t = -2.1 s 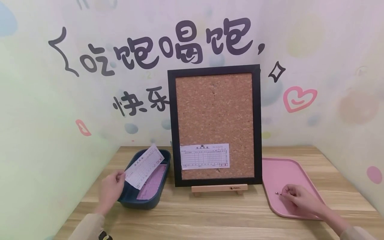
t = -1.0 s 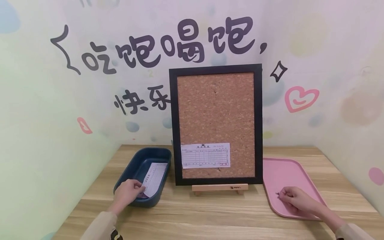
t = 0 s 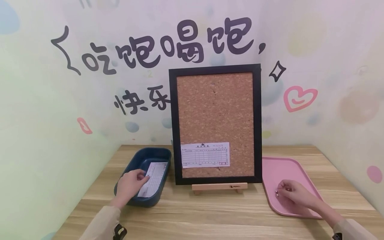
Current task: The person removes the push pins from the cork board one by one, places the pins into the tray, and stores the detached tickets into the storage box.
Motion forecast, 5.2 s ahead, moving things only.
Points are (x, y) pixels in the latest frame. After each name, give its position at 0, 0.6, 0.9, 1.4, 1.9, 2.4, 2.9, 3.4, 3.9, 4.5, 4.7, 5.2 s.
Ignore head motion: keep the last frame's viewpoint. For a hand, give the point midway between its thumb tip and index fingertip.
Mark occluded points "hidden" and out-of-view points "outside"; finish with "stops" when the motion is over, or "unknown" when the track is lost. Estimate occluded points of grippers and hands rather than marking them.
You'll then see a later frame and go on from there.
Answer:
left hand: (147, 176) (173, 158) unknown
right hand: (277, 191) (250, 174) (236, 167) (221, 156) (211, 150) (203, 145) stops

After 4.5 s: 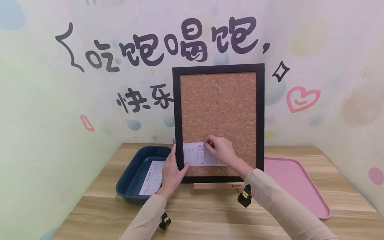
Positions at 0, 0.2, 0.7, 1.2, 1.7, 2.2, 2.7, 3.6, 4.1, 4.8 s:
small dark push pin: (205, 143) (205, 142) (205, 142) (209, 148) (218, 154) (219, 155) (219, 155) (220, 156) (220, 156) (227, 158)
left hand: (182, 154) (183, 154) (182, 154) (182, 154) (182, 154) (182, 153) (188, 147) (188, 148) (187, 150) (182, 153)
right hand: (205, 144) (205, 144) (205, 145) (208, 151) (217, 157) (219, 158) (219, 159) (219, 159) (219, 160) (225, 162)

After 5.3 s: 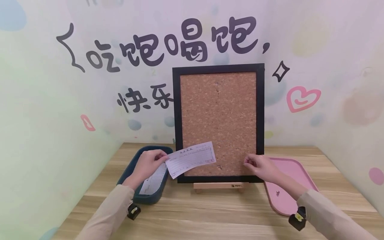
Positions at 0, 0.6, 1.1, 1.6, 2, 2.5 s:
white printed ticket: (190, 159) (162, 159) (148, 164) (146, 166) (150, 173) (153, 176)
small dark push pin: (245, 162) (262, 171) (268, 178) (275, 186) (281, 192) (280, 193)
left hand: (168, 158) (138, 161) (126, 166) (127, 172) (136, 176) (140, 178)
right hand: (243, 165) (261, 173) (268, 180) (274, 187) (281, 193) (279, 195)

